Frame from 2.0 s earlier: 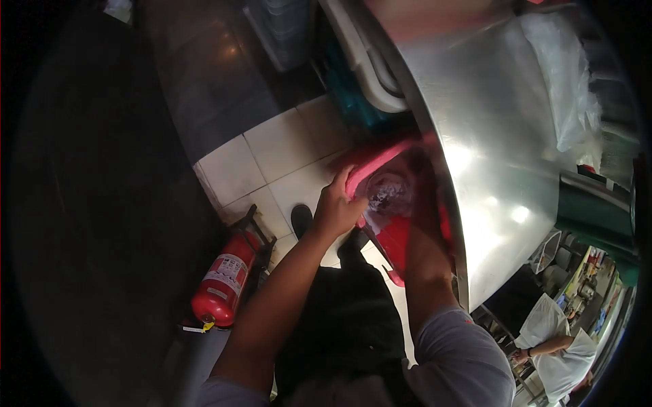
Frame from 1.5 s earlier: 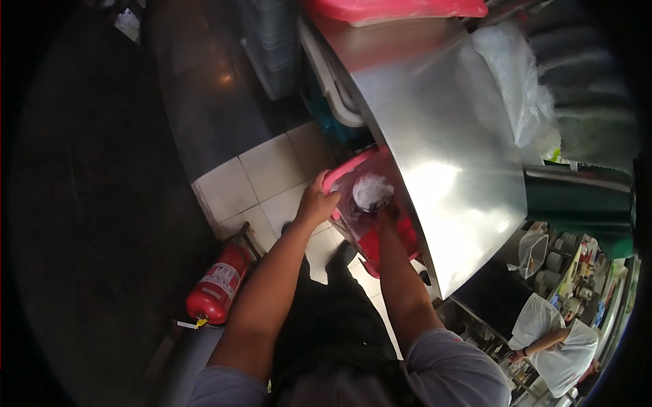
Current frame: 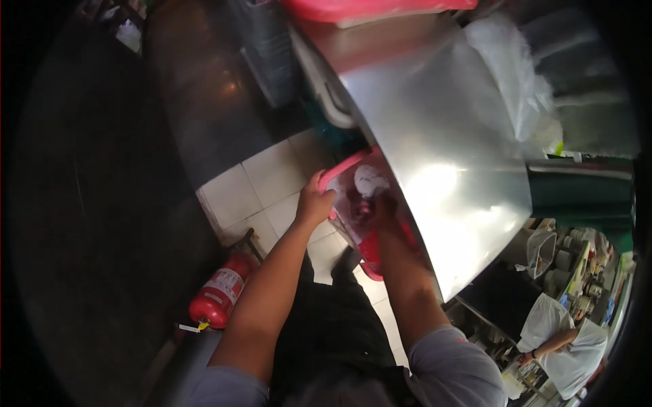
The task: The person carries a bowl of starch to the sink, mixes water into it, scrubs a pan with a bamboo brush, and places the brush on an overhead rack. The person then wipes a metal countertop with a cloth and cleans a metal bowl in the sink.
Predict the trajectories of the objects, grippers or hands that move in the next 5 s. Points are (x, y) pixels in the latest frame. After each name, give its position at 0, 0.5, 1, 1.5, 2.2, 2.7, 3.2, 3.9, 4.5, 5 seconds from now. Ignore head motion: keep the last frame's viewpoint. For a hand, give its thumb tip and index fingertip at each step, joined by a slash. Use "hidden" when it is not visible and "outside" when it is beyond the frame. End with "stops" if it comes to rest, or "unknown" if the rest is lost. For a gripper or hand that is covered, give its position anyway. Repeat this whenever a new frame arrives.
metal bowl of starch: (372, 181) (381, 176) (391, 170) (374, 196) (347, 193) (360, 194) (369, 209) (377, 231) (373, 254) (436, 305)
red plastic lid: (377, 7) (377, 7) (377, 7) (377, 7) (377, 7) (377, 7) (377, 7) outside outside hidden
red-rimmed plastic starch bin: (367, 212) (379, 217) (383, 213) (363, 213) (359, 211) (357, 210) (346, 199) stops
left hand: (328, 191)/(324, 171) (330, 189)/(324, 169) (329, 189)/(324, 169) (328, 190)/(326, 171) (329, 189)/(325, 170) (333, 189)/(321, 171) (251, 268)/(250, 265) outside outside unknown
right hand: (379, 197)/(387, 186) (382, 177)/(390, 170) (382, 186)/(388, 181) (380, 215)/(390, 205) (354, 206)/(360, 199) (362, 210)/(368, 200) (379, 226)/(374, 220) (390, 250)/(387, 237) (391, 273)/(383, 263) (451, 319)/(446, 311)

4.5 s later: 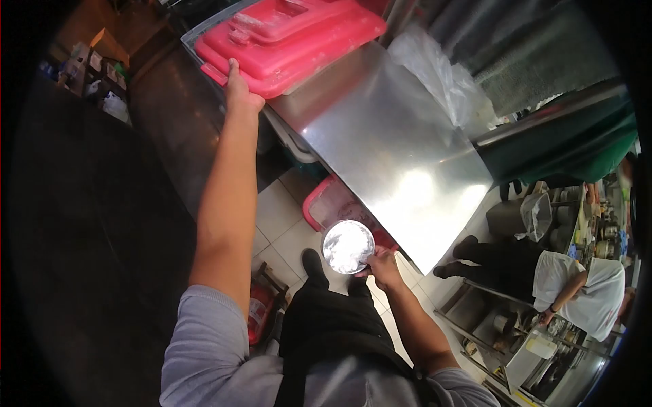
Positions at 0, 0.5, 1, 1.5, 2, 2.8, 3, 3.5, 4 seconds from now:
metal bowl of starch: (348, 247) (406, 274) (488, 291) (518, 289) (516, 293) (511, 295) (506, 289) (504, 292) (507, 285)
red plastic lid: (288, 41) (247, 63) (295, 322) (334, 292) (354, 267) (365, 232) (362, 229) (364, 231) (357, 226)
left hand: (232, 57)/(244, 56) (147, 155)/(162, 126) (254, 378)/(252, 350) (294, 348)/(292, 327) (321, 311)/(317, 296) (363, 247)/(334, 252) (366, 238)/(337, 247) (368, 257)/(369, 258) (355, 256)/(352, 253)
right hand: (365, 258)/(359, 252) (424, 283)/(418, 278) (498, 296)/(494, 294) (521, 299)/(518, 296) (518, 305)/(516, 300) (510, 309)/(508, 304) (505, 305)/(502, 299) (503, 307)/(502, 300) (506, 299)/(504, 294)

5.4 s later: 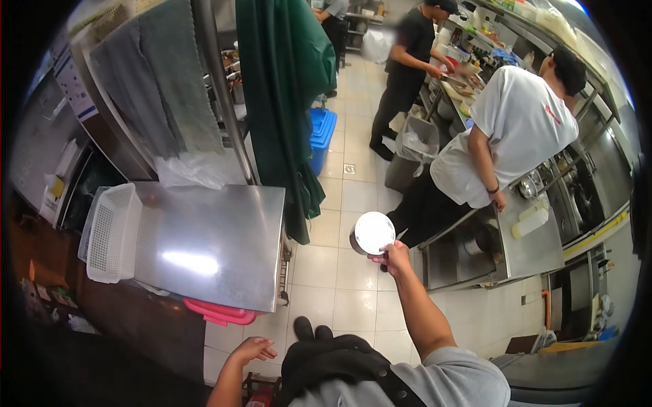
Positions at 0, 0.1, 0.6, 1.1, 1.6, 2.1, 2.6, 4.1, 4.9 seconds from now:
metal bowl of starch: (373, 234) (372, 231) (392, 200) (393, 130) (382, 88) (369, 62) (362, 41) (391, 26) (393, 22)
left hand: (271, 339)/(272, 343) (280, 335)/(284, 335) (352, 210)/(353, 211) (356, 95)/(357, 99) (341, 66)/(341, 71) (335, 63)/(334, 67) (345, 47)/(344, 49) (362, 20)/(361, 21) (356, 31)/(356, 33)
right hand: (385, 248)/(380, 243) (383, 245)/(379, 240) (400, 211)/(397, 209) (399, 138)/(397, 137) (387, 93)/(385, 93) (374, 65)/(373, 66) (366, 43)/(365, 44) (392, 26)/(392, 27) (395, 23)/(394, 24)

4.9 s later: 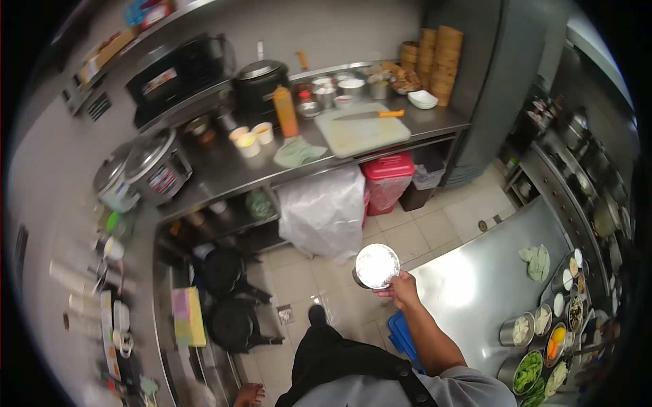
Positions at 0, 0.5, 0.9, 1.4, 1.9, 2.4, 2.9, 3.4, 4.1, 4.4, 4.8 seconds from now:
metal bowl of starch: (377, 267) (421, 189) (464, 190) (501, 184) (540, 167) (565, 176) (568, 151) (560, 131) (533, 100) (525, 101) (522, 104)
left hand: (259, 385)/(263, 388) (292, 199)/(290, 198) (407, 164)/(406, 166) (449, 161)/(446, 163) (502, 151)/(499, 154) (526, 140)/(523, 142) (520, 139)/(516, 139) (520, 128)/(518, 129) (520, 85)/(519, 85) (522, 92)/(521, 92) (529, 94)/(528, 96)
right hand: (389, 279)/(384, 274) (422, 202)/(421, 200) (462, 200)/(461, 199) (501, 191)/(500, 190) (541, 170)/(540, 171) (565, 178)/(565, 180) (568, 152)/(568, 154) (562, 133)/(561, 133) (537, 101)/(535, 101) (528, 102)/(526, 102) (525, 105)/(524, 106)

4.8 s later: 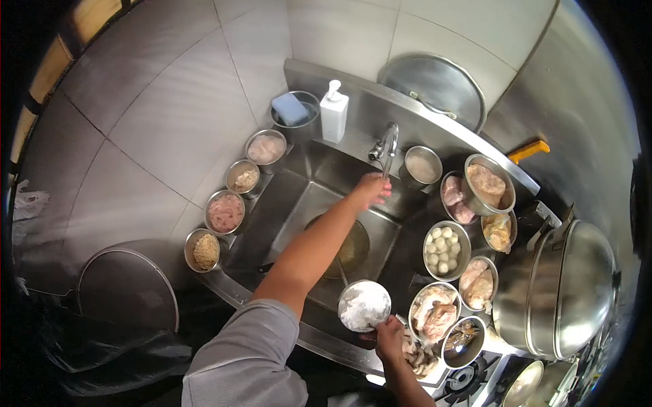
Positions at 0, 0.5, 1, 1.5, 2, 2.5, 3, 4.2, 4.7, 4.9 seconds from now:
metal bowl of starch: (365, 306) (339, 242) (326, 191) (341, 207) (361, 217) (353, 209) (350, 199) (350, 191) (370, 227) (386, 223)
left hand: (390, 179)/(390, 182) (338, 174)/(342, 175) (306, 188)/(331, 182) (320, 190)/(340, 189) (351, 190)/(365, 196) (338, 185)/(358, 190) (339, 179)/(362, 182) (337, 175)/(363, 178) (369, 196)/(376, 206) (391, 188)/(396, 193)
right hand: (376, 324)/(373, 319) (355, 258)/(352, 251) (350, 210)/(347, 207) (379, 163)/(374, 164) (377, 172)/(371, 171) (379, 181)/(376, 185) (374, 187)/(367, 182) (383, 196)/(372, 179) (392, 236)/(391, 239) (403, 237)/(406, 243)

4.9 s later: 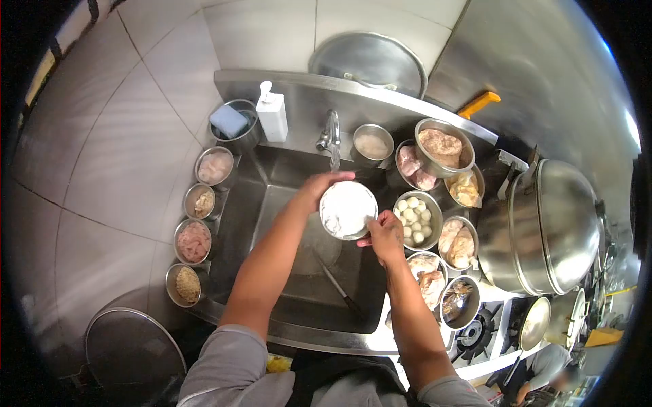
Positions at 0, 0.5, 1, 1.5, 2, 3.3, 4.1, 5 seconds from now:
metal bowl of starch: (348, 211) (353, 197) (327, 204) (291, 204) (303, 180) (322, 223) (367, 239) (378, 244)
left hand: (344, 174)/(352, 178) (347, 144)/(356, 150) (314, 175)/(316, 172) (278, 213)/(274, 214) (294, 194)/(290, 195) (294, 221)/(291, 222) (318, 181)/(321, 181) (346, 211)/(355, 204)
right hand: (368, 220)/(373, 225) (370, 208)/(375, 212) (348, 207)/(352, 211) (334, 175)/(330, 176) (336, 154)/(330, 152) (347, 223)/(351, 231) (393, 246)/(395, 253) (405, 253)/(406, 261)

